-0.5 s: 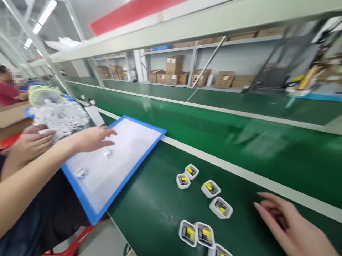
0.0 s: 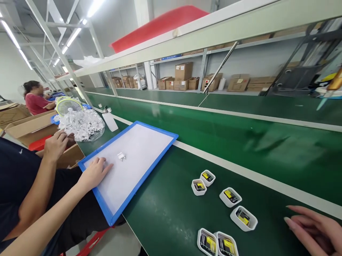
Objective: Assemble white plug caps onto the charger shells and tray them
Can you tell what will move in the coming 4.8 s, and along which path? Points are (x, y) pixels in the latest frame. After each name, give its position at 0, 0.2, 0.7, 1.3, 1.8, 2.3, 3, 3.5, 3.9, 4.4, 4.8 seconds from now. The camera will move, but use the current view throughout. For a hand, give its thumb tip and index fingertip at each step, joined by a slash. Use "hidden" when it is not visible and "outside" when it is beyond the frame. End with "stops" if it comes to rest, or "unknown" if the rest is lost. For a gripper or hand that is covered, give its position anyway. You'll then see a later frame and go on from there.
white plug cap: (121, 156) (121, 156) (177, 180) (269, 238) (277, 235) outside outside outside outside outside hidden
white plug cap: (120, 180) (131, 184) (170, 198) hidden hidden hidden hidden hidden hidden hidden (235, 179)
white charger shell: (244, 218) (244, 218) (244, 218) (252, 229) (270, 248) outside outside outside outside outside hidden
left hand: (111, 163)/(107, 160) (116, 161)/(111, 160) (185, 169)/(175, 175) (286, 255)/(261, 228) outside/(255, 235) outside/(265, 252) outside/(266, 252) outside/(265, 255) outside/(265, 253) outside/(267, 253) (266, 169)/(246, 176)

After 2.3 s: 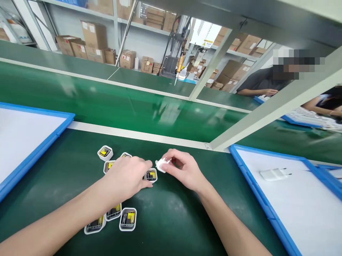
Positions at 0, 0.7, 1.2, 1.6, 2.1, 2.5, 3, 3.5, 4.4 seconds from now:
white plug cap: (161, 164) (152, 172) (153, 172) (151, 174) (153, 172) (272, 153) (266, 164) stops
white plug cap: hidden hidden hidden hidden hidden (107, 135) (128, 139) (151, 146) (151, 146)
white charger shell: (151, 175) (151, 178) (151, 178) (151, 177) (151, 177) (259, 154) (255, 160) (252, 165) (252, 165)
white charger shell: (126, 156) (126, 156) (126, 156) (126, 156) (126, 156) (126, 156) (126, 156) (126, 156) (137, 164)
left hand: (149, 181)/(142, 176) (150, 181)/(144, 175) (149, 182)/(143, 178) (148, 180)/(142, 176) (150, 181)/(143, 175) (134, 118)/(126, 128) (139, 128)/(142, 134) (124, 159)/(138, 146) (143, 179)/(137, 167)
right hand: (158, 163)/(161, 163) (149, 171)/(151, 173) (152, 169)/(156, 179) (154, 170)/(159, 181) (150, 172)/(152, 177) (266, 150)/(273, 158) (209, 146)/(215, 139) (155, 143)/(155, 142) (152, 147)/(155, 141)

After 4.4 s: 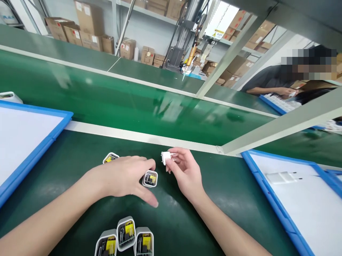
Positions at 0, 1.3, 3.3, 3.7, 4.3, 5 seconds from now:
white plug cap: (166, 157) (165, 177) hidden hidden hidden hidden
white charger shell: (10, 97) (10, 97) (92, 107) (113, 126) (150, 160) (151, 168)
white charger shell: hidden hidden outside outside (32, 95) (117, 190)
left hand: (159, 199)/(149, 181) (147, 183)/(146, 177) (102, 119)/(113, 114) unknown
right hand: (167, 158)/(170, 151) (155, 174)/(151, 175) unknown

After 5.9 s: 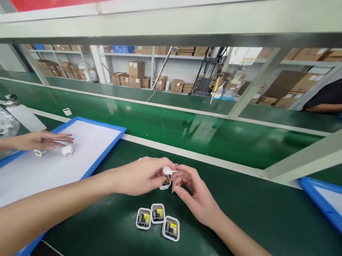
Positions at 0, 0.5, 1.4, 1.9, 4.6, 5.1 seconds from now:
white charger shell: (177, 172) (177, 172) (187, 177) (187, 178) hidden hidden
white plug cap: (168, 171) (193, 159) (192, 169) (193, 168) hidden hidden
white plug cap: (67, 150) hidden hidden hidden hidden (58, 144)
left hand: (167, 178)/(174, 176) (179, 172)/(190, 160) (192, 186)/(184, 175) (188, 183)/(186, 175) (110, 122)/(110, 119) (76, 144)/(72, 148)
right hand: (178, 182)/(177, 168) (194, 160)/(196, 165) (189, 169)/(185, 167) (198, 167)/(192, 164) unknown

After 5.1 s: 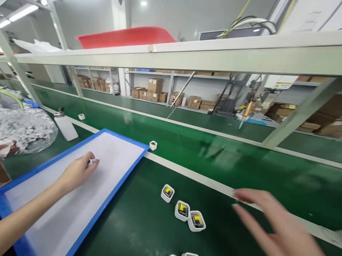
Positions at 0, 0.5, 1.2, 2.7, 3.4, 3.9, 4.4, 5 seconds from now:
white charger shell: (153, 145) (153, 145) (165, 153) hidden hidden (211, 211) (212, 215) (213, 218)
white plug cap: hidden hidden hidden (221, 197) (217, 196) (213, 201) (209, 207) hidden
white plug cap: (93, 162) (254, 219) (254, 201) (248, 201) (250, 206) (245, 210) (233, 215) (224, 210)
left hand: (103, 161)/(98, 163) (246, 182)/(235, 195) (181, 162)/(178, 155) (225, 207)/(226, 203) (216, 199)/(210, 192) (225, 227)/(218, 212) (222, 225)/(214, 216) (220, 222)/(212, 214)

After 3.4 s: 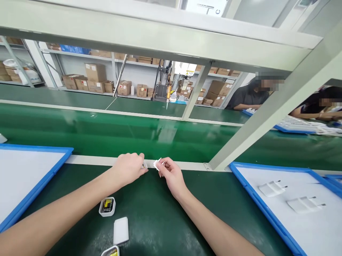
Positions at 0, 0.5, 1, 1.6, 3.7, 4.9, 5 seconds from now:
white charger shell: hidden (144, 179) (145, 182) (146, 185) hidden (247, 186) (247, 186)
white charger shell: (2, 139) (2, 139) (2, 139) (2, 139) (2, 139) (129, 185) (129, 184)
white plug cap: (145, 166) (140, 172) (135, 179) hidden (151, 180) (148, 188) (147, 184)
white plug cap: (158, 165) (153, 170) (144, 179) (143, 178) hidden (256, 183) (256, 183)
left hand: (144, 169)/(140, 165) (145, 190)/(144, 179) (144, 189)/(141, 184) (144, 187)/(140, 183) (154, 157)/(155, 180) (152, 198)/(143, 187) (148, 195)/(145, 186)
right hand: (156, 161)/(159, 165) (152, 167)/(154, 170) (144, 177)/(145, 180) (144, 174)/(147, 179) (160, 189)/(165, 169) (146, 187)/(142, 182) (147, 184)/(146, 176)

